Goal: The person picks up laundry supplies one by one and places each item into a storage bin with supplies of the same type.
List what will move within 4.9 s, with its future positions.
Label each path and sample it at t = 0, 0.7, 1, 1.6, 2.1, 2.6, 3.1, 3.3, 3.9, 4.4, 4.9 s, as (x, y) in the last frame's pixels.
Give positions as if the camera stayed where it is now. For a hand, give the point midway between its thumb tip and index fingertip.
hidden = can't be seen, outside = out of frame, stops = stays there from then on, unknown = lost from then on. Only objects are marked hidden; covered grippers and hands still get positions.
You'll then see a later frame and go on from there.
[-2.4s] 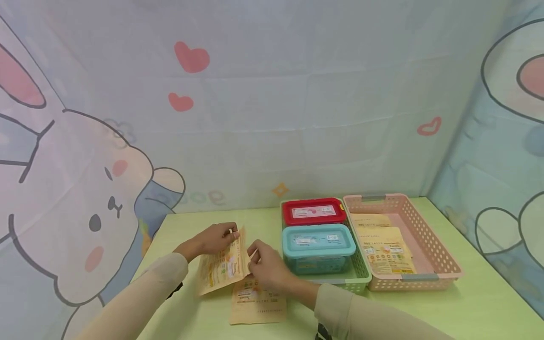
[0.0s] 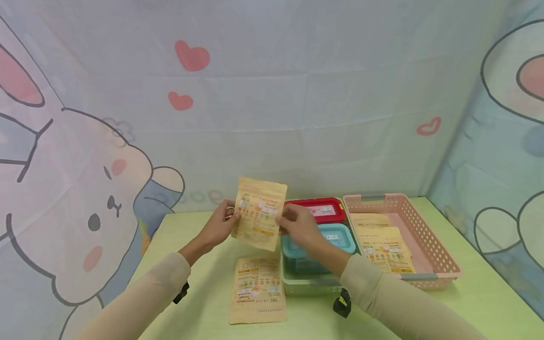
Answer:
yellow laundry supply pouch: (259, 213) (263, 209) (264, 209) (268, 204) (271, 196) (274, 198) (277, 199) (279, 199) (283, 196) (292, 196) (298, 194)
left hand: (241, 207) (245, 208) (246, 208) (248, 203) (253, 197) (252, 196) (252, 192) (254, 193) (258, 189) (268, 189) (273, 186)
right hand: (273, 215) (279, 209) (281, 208) (285, 204) (292, 194) (293, 194) (294, 193) (296, 193) (301, 191) (310, 189) (314, 187)

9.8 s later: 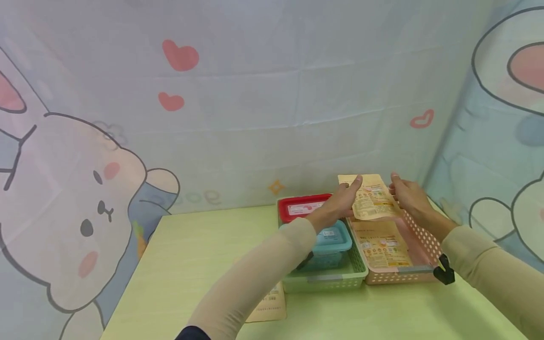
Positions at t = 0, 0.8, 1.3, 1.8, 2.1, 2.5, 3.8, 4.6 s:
yellow laundry supply pouch: (369, 196) (372, 207) (375, 216) (378, 222) stops
left hand: (348, 181) (355, 186) (358, 193) (362, 198) (361, 198) (361, 200) (367, 207) (364, 209)
right hand: (382, 180) (383, 187) (381, 194) (381, 199) (380, 200) (378, 203) (378, 207) (377, 212)

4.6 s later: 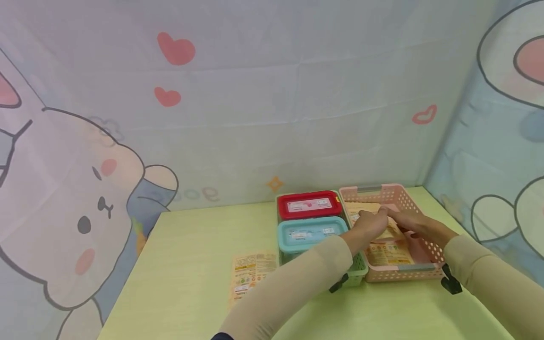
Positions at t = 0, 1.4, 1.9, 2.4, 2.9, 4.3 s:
left hand: (365, 207) (370, 202) (366, 195) (358, 191) (350, 186) (311, 183)
right hand: (378, 210) (371, 198) (368, 192) (367, 189) (362, 188) (341, 186)

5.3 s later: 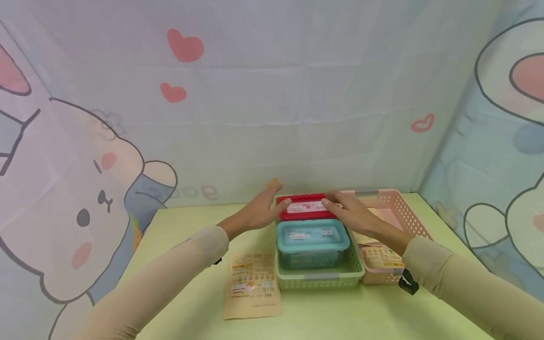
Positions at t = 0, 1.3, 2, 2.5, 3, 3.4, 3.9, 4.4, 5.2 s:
left hand: (284, 192) (261, 231) (247, 255) (246, 258) (242, 255) (240, 254) (237, 254) stops
right hand: (319, 197) (277, 229) (257, 252) (253, 268) (254, 293) (258, 301) (261, 299) (261, 302) (256, 288)

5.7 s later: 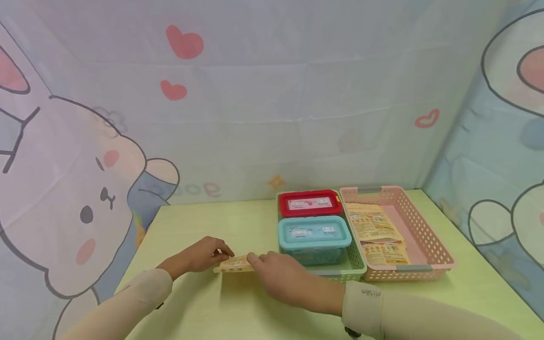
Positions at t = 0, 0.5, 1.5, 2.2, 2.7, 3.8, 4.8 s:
yellow laundry supply pouch: (240, 264) (241, 258) (243, 242) (241, 219) (247, 209) (258, 193) (279, 178)
left hand: (232, 252) (228, 259) (225, 246) (222, 224) (227, 215) (242, 208) (252, 194)
right hand: (257, 267) (259, 251) (259, 237) (262, 218) (268, 204) (283, 194) (301, 183)

